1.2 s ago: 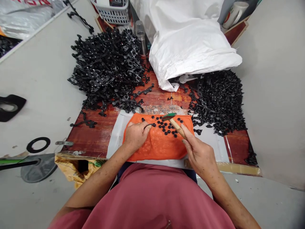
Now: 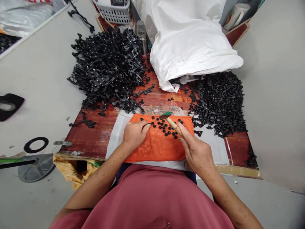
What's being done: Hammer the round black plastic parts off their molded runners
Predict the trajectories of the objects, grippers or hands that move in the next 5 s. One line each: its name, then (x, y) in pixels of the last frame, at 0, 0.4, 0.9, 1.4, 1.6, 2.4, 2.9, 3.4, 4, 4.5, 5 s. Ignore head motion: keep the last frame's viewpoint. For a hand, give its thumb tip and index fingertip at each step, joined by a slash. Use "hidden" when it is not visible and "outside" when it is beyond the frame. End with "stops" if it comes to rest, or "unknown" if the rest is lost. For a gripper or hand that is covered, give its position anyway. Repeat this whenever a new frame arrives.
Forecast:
wooden-handled hammer: (178, 130) (179, 135) (169, 135) (169, 134) (168, 132) (171, 125) (177, 124) (172, 128) (174, 126) (185, 134) (179, 131)
black branched plastic runner: (147, 124) (149, 126) (148, 126) (145, 132) (143, 133) (156, 133) (160, 131) (160, 132) (145, 126) (150, 121) (150, 122)
left hand: (149, 125)/(148, 128) (150, 127)/(148, 130) (150, 127)/(148, 130) (144, 125)/(146, 122) (138, 130)/(147, 132) (157, 137)/(158, 125) (143, 139)/(152, 128) (154, 137)/(160, 129) (146, 120)/(147, 120) (150, 114)/(149, 117) (151, 118)/(149, 118)
right hand: (182, 139)/(178, 124) (183, 144)/(179, 129) (178, 142)/(171, 128) (173, 141)/(167, 127) (172, 139)/(167, 126) (164, 133)/(164, 130) (167, 131)/(168, 124) (161, 135)/(165, 133) (168, 133)/(168, 132) (181, 141)/(179, 137) (179, 137)/(175, 132)

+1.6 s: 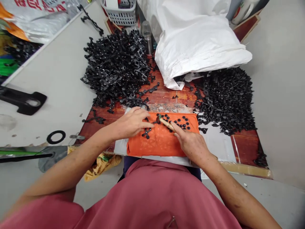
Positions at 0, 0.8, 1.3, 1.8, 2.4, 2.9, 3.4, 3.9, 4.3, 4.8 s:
wooden-handled hammer: (173, 128) (175, 120) (181, 119) (176, 123) (178, 121) (190, 130) (183, 127) (177, 118) (173, 119) (172, 119)
black branched plastic runner: (148, 128) (161, 128) (164, 126) (165, 127) (150, 121) (155, 117) stops
left hand: (143, 126)/(152, 127) (161, 132)/(162, 120) (148, 133)/(157, 123) (159, 132)/(164, 125) (151, 116)/(152, 116) (155, 111)/(154, 114) (156, 114)/(154, 115) unknown
right hand: (176, 134)/(172, 122) (168, 128)/(169, 125) (171, 126)/(172, 120) (165, 129)/(169, 128) (172, 129)/(172, 127) (185, 136)/(183, 133) (184, 133)/(179, 128) (180, 125)/(175, 111) (177, 125)/(171, 113) (177, 125)/(172, 112)

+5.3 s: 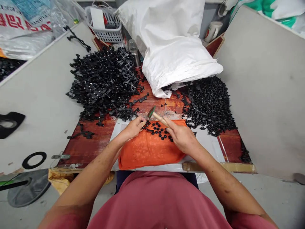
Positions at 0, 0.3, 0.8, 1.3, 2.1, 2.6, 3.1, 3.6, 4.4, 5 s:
wooden-handled hammer: (167, 124) (188, 134) (190, 145) (189, 144) (188, 144) (187, 144) (170, 138) (171, 136) (188, 142) (183, 144)
black branched plastic runner: (147, 127) (143, 129) (153, 137) (153, 136) (154, 137) (153, 138) (154, 137) (154, 136) (156, 140) (157, 141)
left hand: (147, 122)/(145, 124) (147, 122)/(143, 125) (154, 131)/(153, 132) (153, 131)/(152, 132) (155, 131)/(153, 132) (154, 133)/(152, 134) (152, 132)/(153, 133) (152, 132)/(152, 133) (157, 134)/(155, 136) (155, 137)/(156, 136)
right hand: (169, 129)/(164, 116) (189, 142)/(187, 128) (191, 151)/(190, 140) (190, 152)/(188, 140) (190, 152)/(187, 140) (190, 152)/(187, 140) (177, 146)/(170, 132) (177, 144)/(172, 130) (190, 150)/(189, 137) (189, 153)/(184, 138)

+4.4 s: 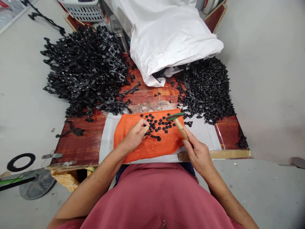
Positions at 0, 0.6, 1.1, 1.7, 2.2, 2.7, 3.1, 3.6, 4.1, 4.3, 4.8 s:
wooden-handled hammer: (183, 133) (178, 135) (173, 131) (174, 131) (180, 133) (177, 134) (168, 128) (155, 127) (152, 138) (154, 139) (172, 147)
black branched plastic runner: (149, 133) (151, 134) (151, 134) (151, 134) (148, 134) (137, 141) (135, 147) (114, 155) (109, 160) (104, 164) (142, 150)
left hand: (149, 127)/(148, 128) (149, 129)/(149, 129) (149, 129)/(149, 128) (149, 128)/(149, 129) (150, 127)/(148, 128) (141, 139)/(143, 139) (138, 142)/(143, 142) (118, 146)/(124, 154) (114, 155)/(120, 156) (108, 158)/(112, 161) (145, 142)/(141, 145)
right hand: (185, 141)/(184, 127) (184, 144)/(178, 129) (178, 141)/(171, 127) (179, 141)/(172, 127) (183, 140)/(180, 127) (174, 142)/(171, 141) (166, 135)/(164, 134) (155, 126)/(158, 127) (154, 138)/(157, 140) (153, 140)/(156, 142) (177, 157)/(173, 143)

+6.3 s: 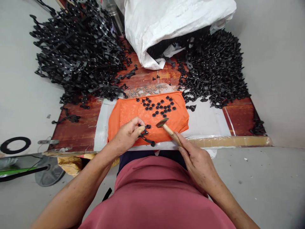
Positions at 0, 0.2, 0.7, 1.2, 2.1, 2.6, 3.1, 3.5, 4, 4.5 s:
wooden-handled hammer: (175, 137) (175, 134) (168, 132) (175, 130) (167, 127) (162, 122) (190, 124) (215, 130) stops
black branched plastic runner: (144, 134) (145, 134) (143, 134) (144, 132) (143, 134) (138, 132) (137, 132) (149, 119) stops
left hand: (146, 128)/(143, 129) (145, 127)/(144, 129) (142, 126)/(144, 129) (143, 125)/(144, 127) (147, 126)/(145, 128) (139, 124)/(138, 126) (140, 125)/(138, 127) (153, 111)/(149, 112) stops
right hand: (182, 148)/(176, 133) (184, 145)/(176, 129) (179, 143)/(170, 127) (181, 143)/(172, 125) (166, 136)/(166, 136) (159, 129)/(159, 129) (191, 128)/(189, 130) (217, 138)/(217, 125) (215, 139)/(213, 126) (214, 139)/(213, 126)

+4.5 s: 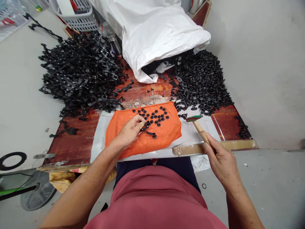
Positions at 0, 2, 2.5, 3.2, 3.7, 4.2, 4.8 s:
wooden-handled hammer: (203, 135) (195, 132) (194, 131) (196, 131) (196, 131) (195, 127) (140, 109)
black branched plastic runner: hidden hidden hidden hidden (142, 69) (102, 119) (127, 118)
left hand: (148, 123)/(144, 124) (107, 56)/(109, 55) (187, 90)/(191, 91) (189, 87)/(189, 90) (147, 78)/(151, 69) (93, 104)/(115, 116) (134, 121)/(135, 115)
right hand: (205, 144)/(203, 132) (197, 136)/(192, 125) (198, 136)/(191, 127) (198, 134)/(191, 128) (197, 135)/(191, 129) (190, 131)/(187, 128) (131, 121)/(134, 119)

